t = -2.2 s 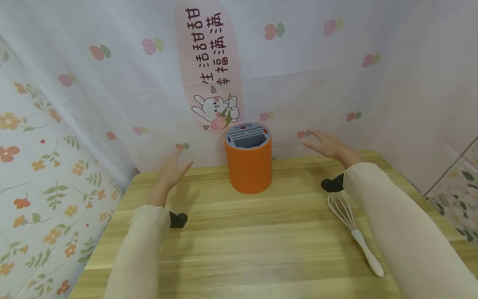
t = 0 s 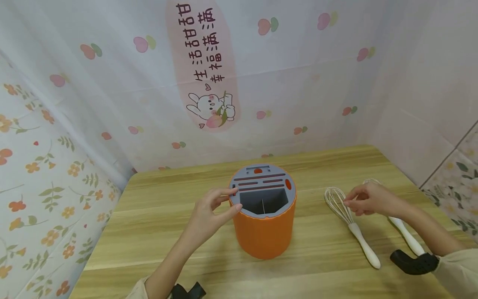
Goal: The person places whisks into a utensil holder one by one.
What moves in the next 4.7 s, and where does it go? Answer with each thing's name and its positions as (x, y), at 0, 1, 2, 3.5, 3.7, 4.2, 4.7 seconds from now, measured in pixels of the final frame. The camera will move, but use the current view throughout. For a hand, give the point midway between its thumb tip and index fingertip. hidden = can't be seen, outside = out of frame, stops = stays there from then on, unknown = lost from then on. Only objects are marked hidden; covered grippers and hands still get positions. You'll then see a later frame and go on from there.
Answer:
white whisk: (353, 227) (353, 224) (287, 184) (238, 196) (240, 198) (244, 202) (251, 205)
right hand: (348, 206) (367, 236) (299, 196) (249, 204) (251, 207) (255, 205) (266, 201)

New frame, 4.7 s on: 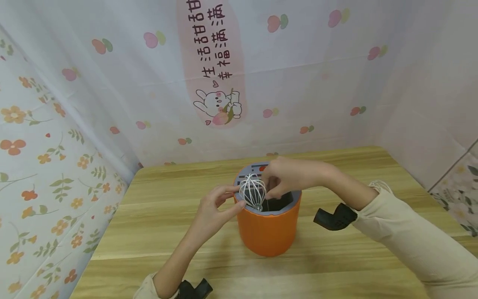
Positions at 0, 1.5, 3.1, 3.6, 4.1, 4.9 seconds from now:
white whisk: (382, 187) (382, 187) (400, 221) hidden hidden (343, 191)
right hand: (271, 199) (356, 176) (415, 229) unknown

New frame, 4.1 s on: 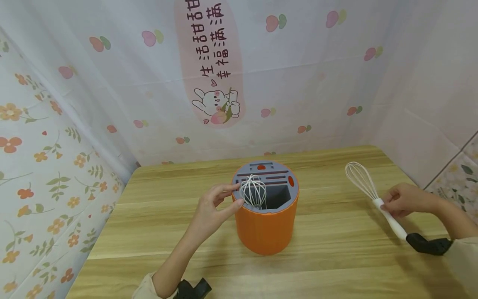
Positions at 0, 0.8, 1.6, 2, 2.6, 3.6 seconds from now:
white whisk: hidden (340, 190) (287, 179) (269, 172) (271, 182) (269, 196)

